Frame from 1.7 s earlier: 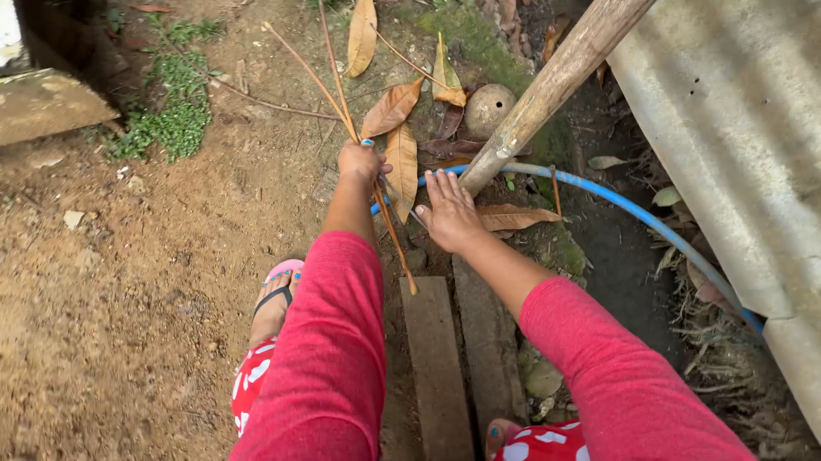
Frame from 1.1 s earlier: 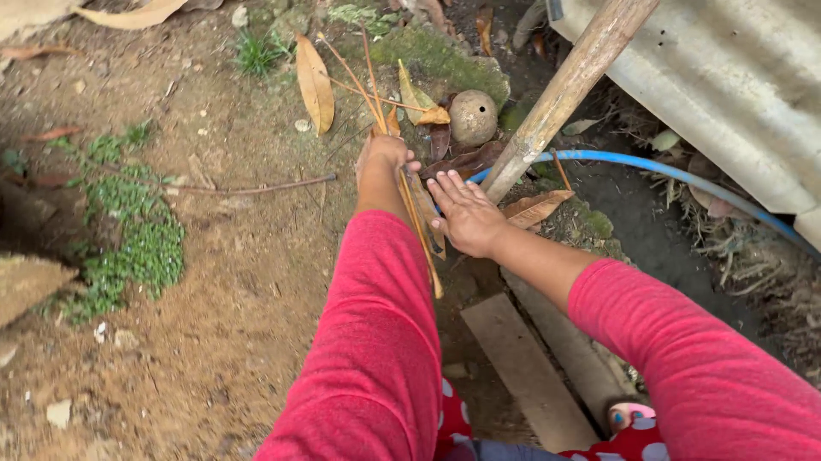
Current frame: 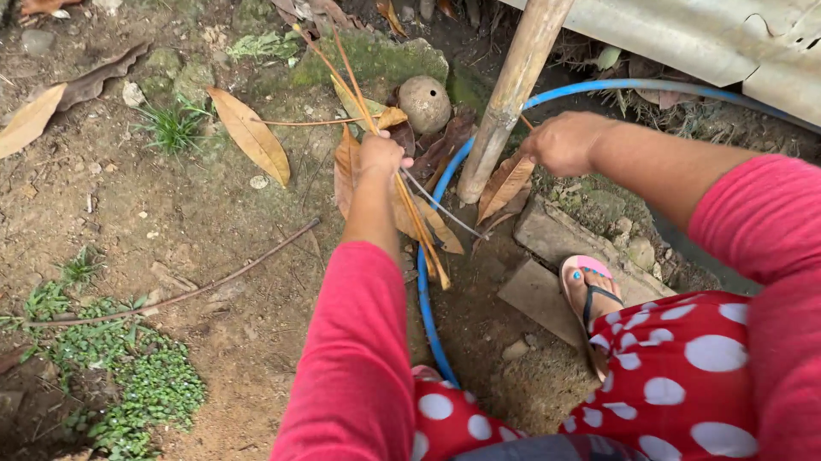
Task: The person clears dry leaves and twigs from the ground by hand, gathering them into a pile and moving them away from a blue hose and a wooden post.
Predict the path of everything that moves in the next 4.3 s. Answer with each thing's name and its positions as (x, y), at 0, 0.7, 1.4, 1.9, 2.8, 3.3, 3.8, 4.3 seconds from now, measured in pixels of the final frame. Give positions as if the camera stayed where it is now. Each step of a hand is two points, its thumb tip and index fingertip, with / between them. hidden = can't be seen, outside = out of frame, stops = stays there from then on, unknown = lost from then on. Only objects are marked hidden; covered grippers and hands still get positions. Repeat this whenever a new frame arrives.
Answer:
bundle of long twigs: (382, 154) (390, 211) (430, 218) (487, 176) (604, 104) (574, 138) (555, 141) (568, 140)
brown dry leaf: (505, 184) (505, 184) (505, 184) (491, 196) (572, 188) (545, 203) (528, 212) (540, 210)
short orange twig: (527, 123) (527, 123) (527, 123) (527, 123) hidden hidden (551, 145) (592, 100)
left hand: (396, 146)/(389, 136) (399, 205)/(395, 189) (437, 210)/(434, 202) (496, 170)/(498, 163) (613, 119)/(597, 97) (584, 149)/(573, 149) (566, 147)/(554, 151) (576, 147)/(566, 145)
right hand: (539, 163)/(524, 152) (480, 247)/(471, 235) (506, 244)/(495, 242) (512, 159)/(513, 157) (602, 107)/(588, 109) (558, 159)/(552, 140) (579, 151)/(565, 144) (627, 96)/(622, 90)

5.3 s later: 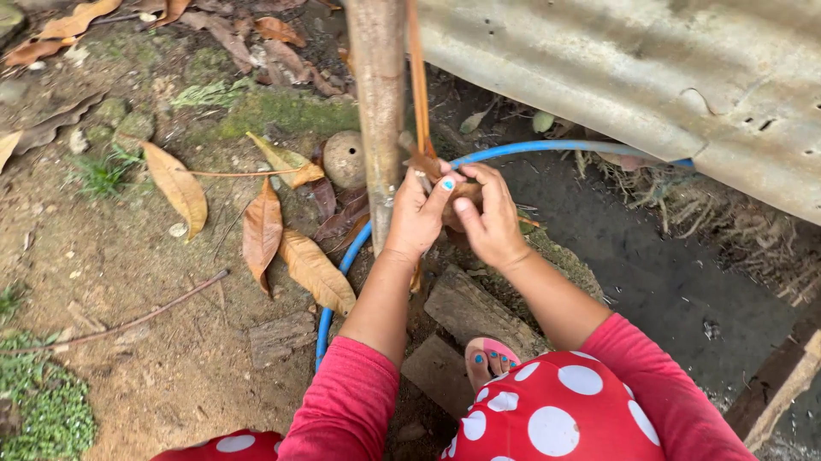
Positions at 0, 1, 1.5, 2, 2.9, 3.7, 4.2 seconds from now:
bundle of long twigs: (425, 160) (321, 163) (236, 196) (219, 219) (260, 255) (249, 279) (215, 288)
brown dry leaf: (452, 199) (305, 199) (253, 240) (212, 233) (259, 274) (252, 295) hidden
orange-brown dry leaf: (262, 233) (262, 233) (262, 233) (262, 233) (233, 235) (237, 276) hidden
tan ribbed dry leaf: (316, 270) (316, 270) (316, 270) (318, 216) (191, 210) (206, 263) (176, 283)
left hand: (450, 178)/(444, 166) (272, 186)/(290, 169) (165, 215)/(182, 207) (118, 216)/(136, 211) (211, 245)/(207, 239) (182, 267)/(185, 267) (151, 295)/(141, 292)
right hand: (461, 202)/(474, 174) (303, 212)/(290, 197) (256, 199)/(252, 191) (329, 220)/(326, 186) (233, 247)/(231, 250) (227, 276)/(222, 274) (181, 317)/(171, 297)

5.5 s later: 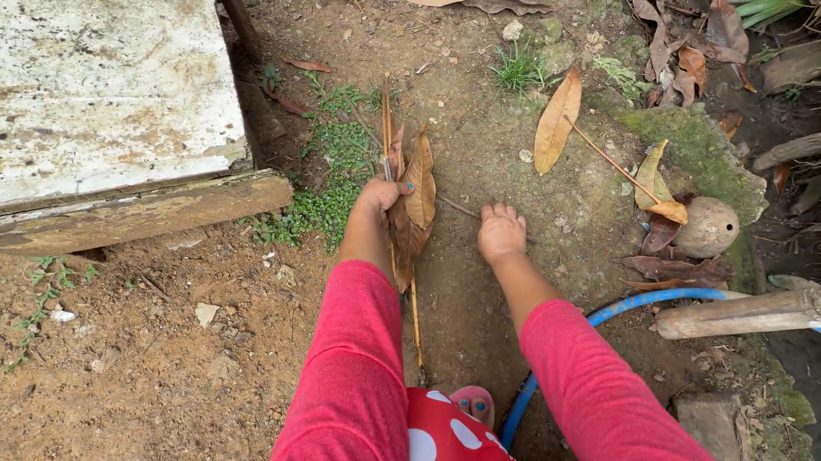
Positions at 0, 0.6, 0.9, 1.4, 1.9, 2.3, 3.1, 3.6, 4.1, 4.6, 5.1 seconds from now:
bundle of long twigs: (395, 211) (393, 194) (405, 191) (513, 114) stops
orange-brown dry leaf: (408, 211) (414, 208) (482, 173) (626, 98) stops
tan ribbed dry leaf: (419, 179) (417, 167) (441, 187) (561, 99) stops
long curved brown twig: (449, 202) (431, 260) (449, 248) hidden hidden hidden hidden hidden hidden hidden hidden
long dark brown leaf: (673, 268) (673, 268) (673, 268) (673, 268) (673, 268) (673, 268) (731, 177) (706, 166) (710, 162) (679, 128) (647, 129)
dark brown dry leaf: hidden hidden hidden (721, 202) (721, 202) (721, 202) (721, 202) (721, 202) (721, 202) (721, 202) (699, 178)
left hand: (410, 188)/(401, 182) (399, 179)/(366, 154) (427, 176)/(404, 130) (570, 167)/(576, 120) (663, 171)/(680, 152) (671, 182)/(686, 177) (659, 194)/(667, 194) (651, 184)/(650, 190) (634, 172)/(636, 173) (633, 162)/(620, 164) (615, 151)/(605, 154)
right hand: (491, 227)/(486, 211) (440, 266)/(441, 260) (455, 255)/(458, 236) (555, 214)/(589, 184) (655, 203)/(685, 192) (674, 203)/(700, 193) (690, 188)/(690, 194) (658, 183)/(664, 190) (660, 173)/(670, 169) (627, 171)/(630, 164) (677, 157)/(699, 155)

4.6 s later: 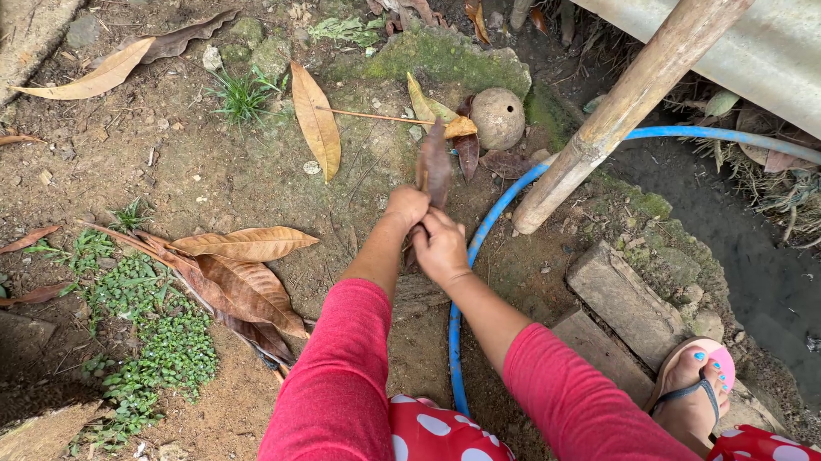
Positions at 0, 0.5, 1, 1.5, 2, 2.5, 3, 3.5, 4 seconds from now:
long dark brown leaf: (434, 169) (418, 168) (417, 155) (403, 157) (391, 159) (387, 163) (389, 159) (382, 160) (382, 168)
dark brown dry leaf: (507, 163) (515, 165) (455, 173) (425, 182) (416, 181) (416, 193) (408, 185) hidden hidden
small maroon leaf: (467, 154) (467, 154) (467, 154) (467, 154) (478, 158) (425, 190) (412, 200) hidden hidden
yellow-green leaf: (432, 109) (432, 109) (432, 109) (432, 109) (432, 109) (432, 109) (436, 137) (385, 177) (379, 213)
thin orange stalk: (375, 117) (375, 117) (375, 117) (375, 117) (375, 117) (375, 117) (375, 117) (375, 117) (348, 154)
left hand: (432, 202)/(426, 203) (414, 192)/(410, 194) (419, 175)/(411, 188) (395, 202)/(402, 191) (395, 207)/(393, 192) (408, 184)/(385, 190) (397, 211)/(394, 194) (394, 185)/(381, 188) (392, 214)/(386, 198)
right hand: (419, 230)/(420, 218) (473, 170)/(495, 153) (421, 216)/(418, 199) (460, 191)/(459, 186) (470, 180)/(484, 171) (425, 216)/(418, 211) (424, 182)/(432, 170) (403, 228)/(404, 206) (413, 197)/(416, 175)

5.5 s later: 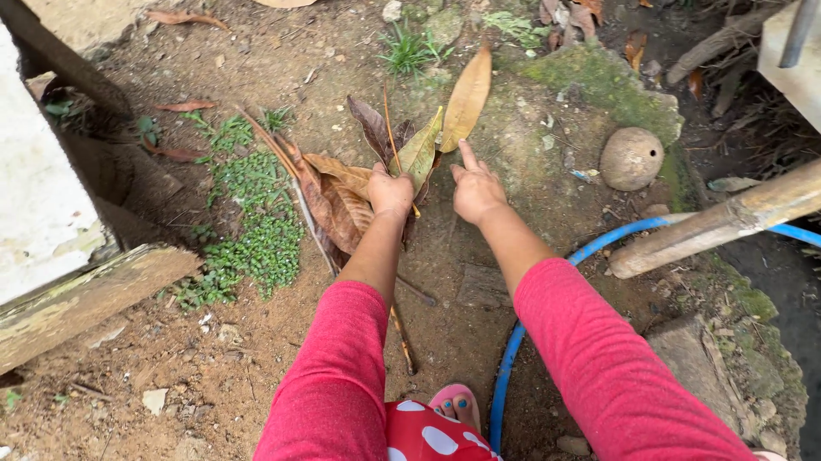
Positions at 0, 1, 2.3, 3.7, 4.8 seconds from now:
long dark brown leaf: (372, 131) (352, 161) (794, 286) stops
yellow-green leaf: (418, 151) (391, 180) hidden (427, 169) (427, 169)
thin orange stalk: (390, 128) (364, 155) hidden hidden hidden
long yellow-orange leaf: (467, 99) (421, 133) (406, 160) stops
left hand: (403, 173)/(394, 167) (392, 194)/(379, 192) (410, 204)/(366, 153) (694, 316)/(710, 271) (772, 324)/(783, 290)
right hand: (466, 192)/(453, 166) (414, 241)/(403, 204) (428, 265)/(427, 220) (676, 307)/(710, 273) (771, 318)/(805, 316)

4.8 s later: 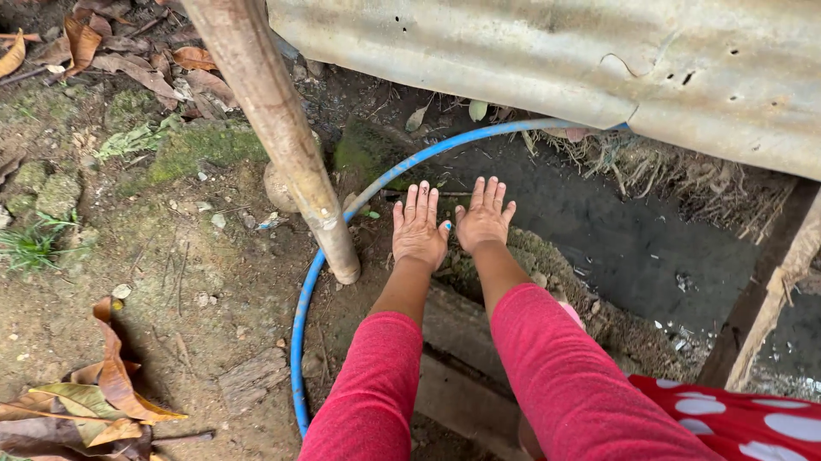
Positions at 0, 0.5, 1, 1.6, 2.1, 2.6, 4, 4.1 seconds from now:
dark wet stick: (452, 193) (452, 193) (452, 193) (452, 193) (462, 191) (504, 173) (442, 193) (442, 191)
left hand: (447, 222)/(433, 188) (474, 203)/(458, 172) (485, 176)/(474, 149) (449, 170)/(458, 140) (444, 170)/(448, 150) (441, 166)/(442, 144) (393, 238)/(396, 239) (381, 248)/(385, 248)
right hand: (460, 207)/(486, 178) (484, 185)/(505, 160) (480, 176)/(505, 156) (494, 167)/(495, 152) (498, 171)/(474, 169) (495, 153)/(470, 158) (417, 216)/(406, 213) (408, 222)/(399, 221)

